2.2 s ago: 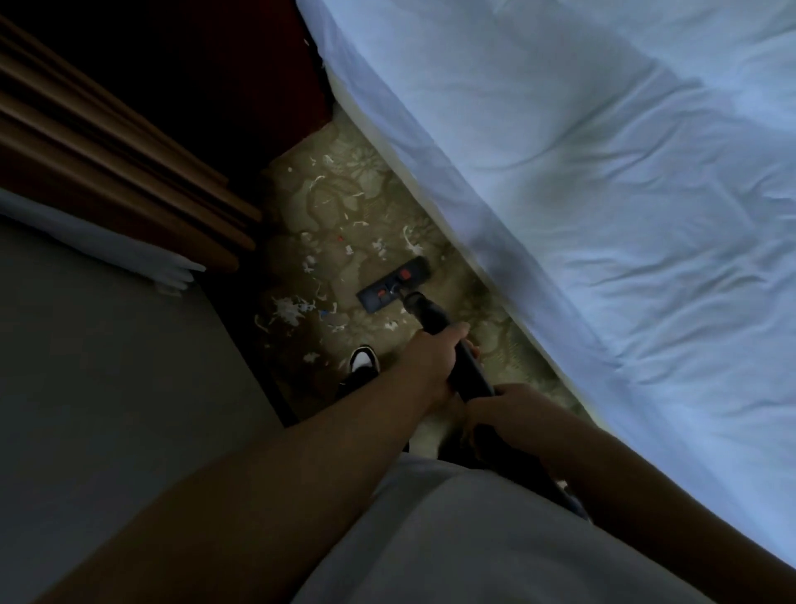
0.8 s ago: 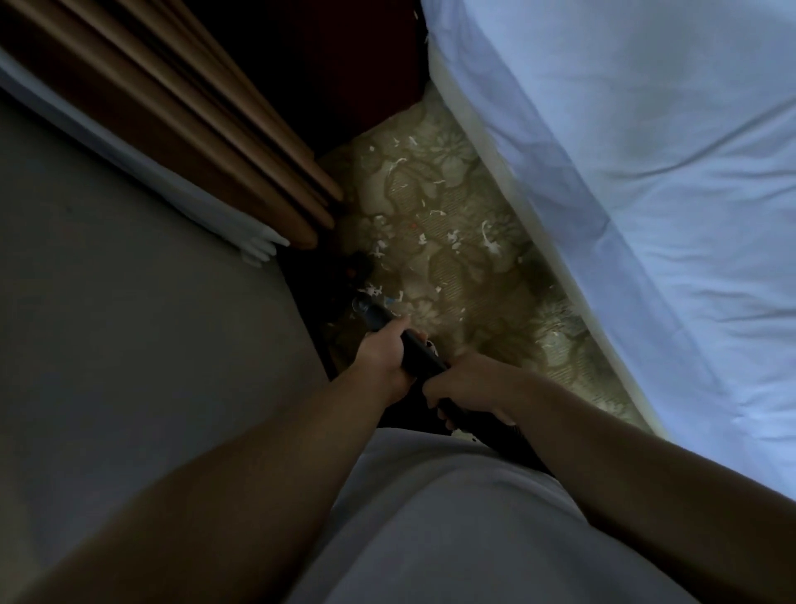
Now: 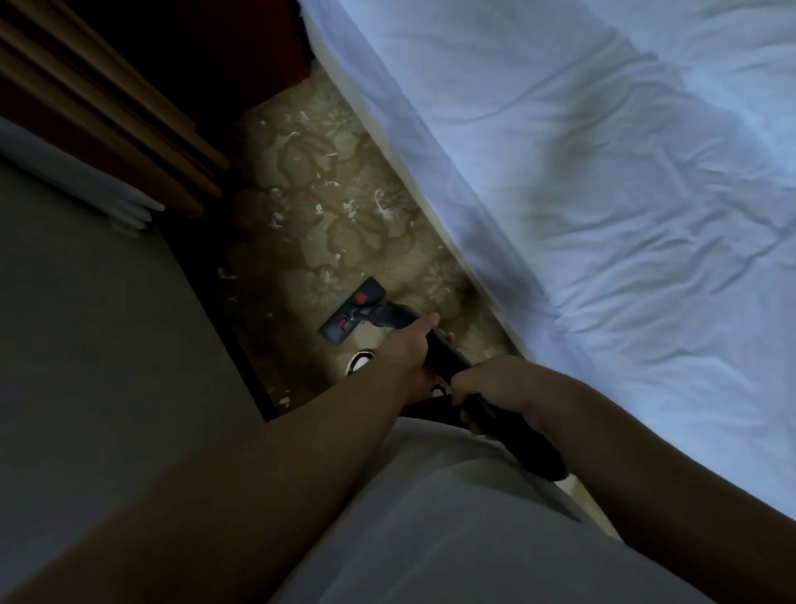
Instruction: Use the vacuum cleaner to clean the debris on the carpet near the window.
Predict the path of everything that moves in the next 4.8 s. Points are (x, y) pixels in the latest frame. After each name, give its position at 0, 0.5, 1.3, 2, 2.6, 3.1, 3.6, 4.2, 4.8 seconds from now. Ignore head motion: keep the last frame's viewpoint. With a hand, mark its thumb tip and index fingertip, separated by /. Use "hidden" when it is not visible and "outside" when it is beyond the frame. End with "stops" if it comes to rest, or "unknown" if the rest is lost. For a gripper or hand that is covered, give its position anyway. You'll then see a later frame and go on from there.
black vacuum wand with floor nozzle and hose: (400, 319) (442, 308) (293, 315) (487, 485) outside outside outside outside outside
left hand: (441, 322)/(441, 333) (483, 322)/(477, 333) (324, 313)/(331, 325) (517, 481)/(518, 489) outside outside outside outside outside
right hand: (456, 401)/(458, 411) (471, 414)/(474, 420) (322, 394)/(330, 398) (545, 603)/(543, 599) outside outside outside outside outside

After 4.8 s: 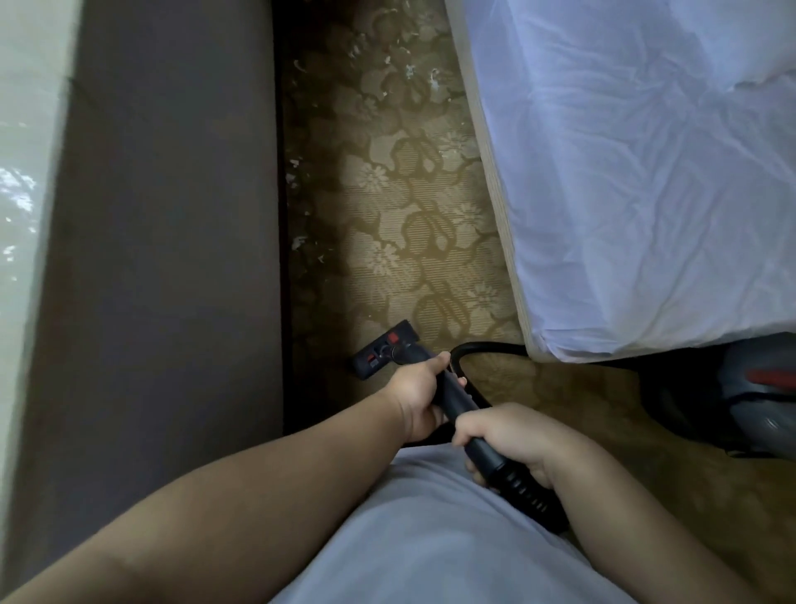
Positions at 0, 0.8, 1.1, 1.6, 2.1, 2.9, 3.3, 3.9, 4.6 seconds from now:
black vacuum wand with floor nozzle and hose: (415, 356) (375, 213) (348, 163) (326, 99) (329, 85) (329, 66) (339, 106) (425, 143) (380, 38)
left hand: (450, 359)/(451, 367) (400, 214)/(395, 231) (373, 171)/(367, 186) (352, 115)/(347, 123) (354, 97)/(348, 118) (322, 45)/(330, 65) (364, 108)/(365, 131) (443, 144)/(445, 162) (400, 40)/(399, 56)
right hand: (454, 445)/(460, 453) (401, 268)/(406, 279) (366, 219)/(371, 225) (334, 149)/(337, 156) (337, 132)/(342, 141) (346, 83)/(354, 96) (383, 155)/(386, 159) (483, 168)/(483, 183) (445, 56)/(446, 68)

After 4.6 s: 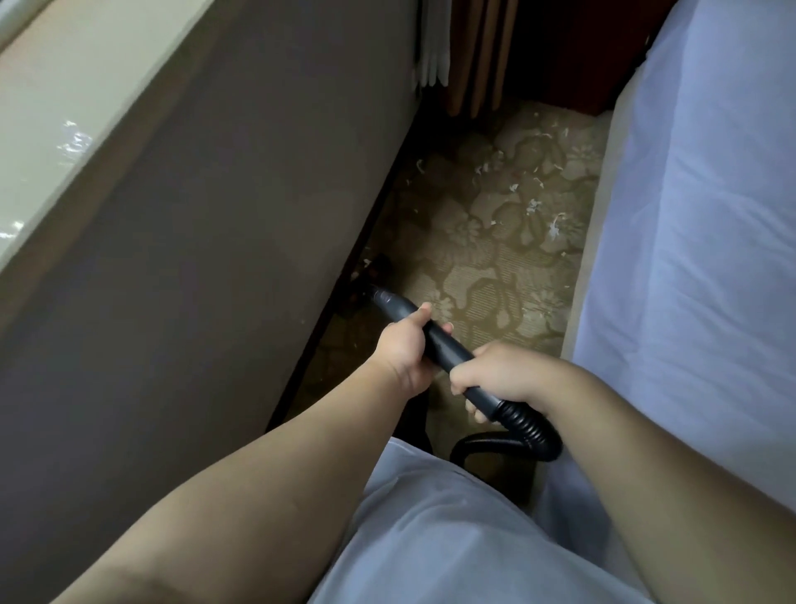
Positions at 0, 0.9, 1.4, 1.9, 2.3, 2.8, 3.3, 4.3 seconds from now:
black vacuum wand with floor nozzle and hose: (400, 310) (394, 206) (382, 361) (339, 519) (252, 560) (217, 543) outside outside
left hand: (433, 308)/(431, 317) (425, 210)/(429, 213) (414, 377)/(417, 388) (378, 550)/(381, 560) (286, 593)/(293, 588) (247, 557)/(242, 567) outside outside
right hand: (455, 389)/(460, 389) (438, 246)/(442, 254) (392, 455)/(396, 463) outside outside outside outside outside

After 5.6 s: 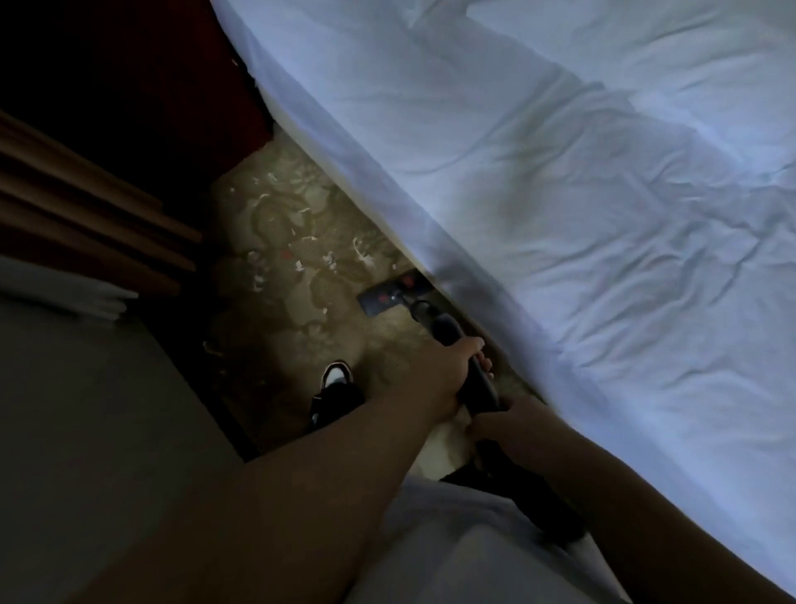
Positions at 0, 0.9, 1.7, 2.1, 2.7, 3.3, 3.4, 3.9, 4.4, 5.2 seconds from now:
black vacuum wand with floor nozzle and hose: (446, 330) (227, 257) (528, 374) (581, 406) (414, 252) (276, 202) (281, 214) (421, 305) (573, 411) (266, 183)
left hand: (480, 347)/(480, 360) (264, 272)/(263, 284) (554, 390)/(558, 400) (610, 426)/(614, 443) (439, 276)/(436, 283) (312, 227)/(309, 231) (314, 238)/(312, 242) (453, 326)/(455, 333) (589, 392)/(586, 414) (302, 199)/(302, 212)
right hand: (476, 434)/(480, 433) (256, 327)/(260, 331) (566, 473)/(573, 483) (619, 519)/(620, 536) (421, 330)/(426, 334) (292, 262)/(305, 271) (294, 274)/(311, 283) (450, 389)/(456, 395) (584, 478)/(590, 496) (284, 249)/(288, 251)

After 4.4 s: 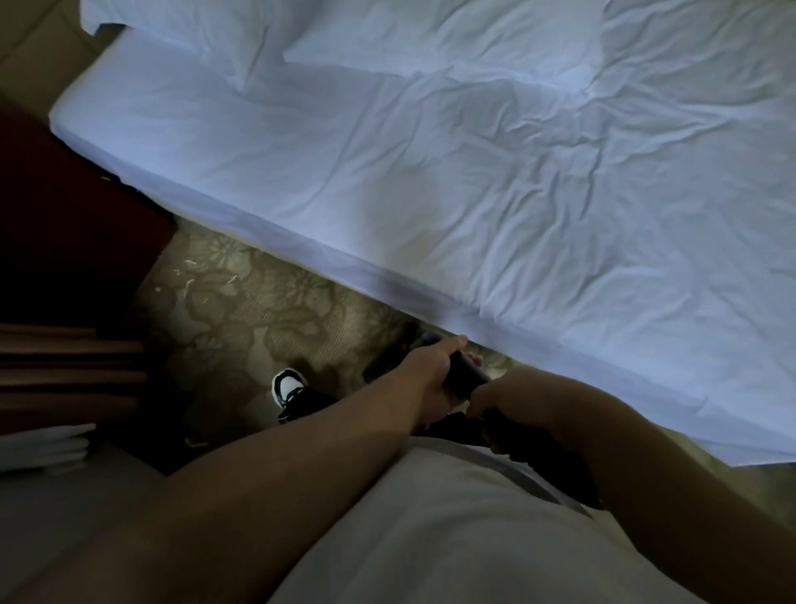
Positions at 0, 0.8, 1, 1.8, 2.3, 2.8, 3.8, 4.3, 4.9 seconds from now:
black vacuum wand with floor nozzle and hose: (455, 364) (146, 280) (107, 262) (182, 275) (307, 343) (223, 450) (146, 504) (271, 557) outside
left hand: (470, 341)/(474, 360) (186, 279)/(191, 291) (147, 263)/(148, 273) (212, 275)/(220, 287) (338, 333)/(345, 339) (272, 433)/(277, 442) (188, 486)/(197, 494) (316, 526)/(320, 528) outside
right hand: (471, 416)/(483, 428) (178, 331)/(183, 331) (147, 305)/(146, 304) (206, 324)/(225, 330) (347, 391)/(362, 392) (281, 503)/(297, 498) (195, 564)/(215, 564) outside/(361, 601) outside

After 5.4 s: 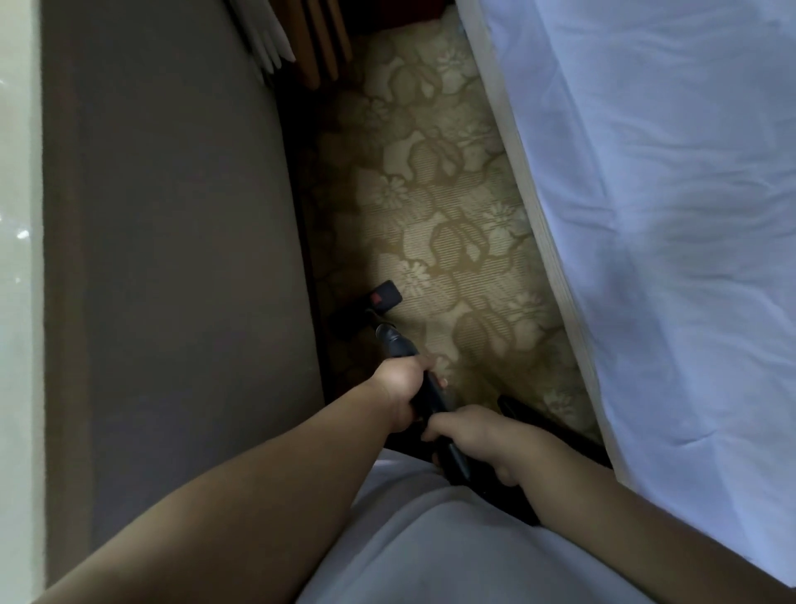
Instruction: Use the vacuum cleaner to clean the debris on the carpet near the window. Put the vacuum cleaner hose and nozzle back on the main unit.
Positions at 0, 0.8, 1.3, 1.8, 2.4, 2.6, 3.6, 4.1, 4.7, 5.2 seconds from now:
black vacuum wand with floor nozzle and hose: (399, 346) outside outside outside outside outside outside outside outside outside
left hand: (434, 367)/(439, 373) outside outside outside outside outside outside outside outside outside
right hand: (421, 438)/(426, 448) outside outside outside outside outside outside outside outside outside

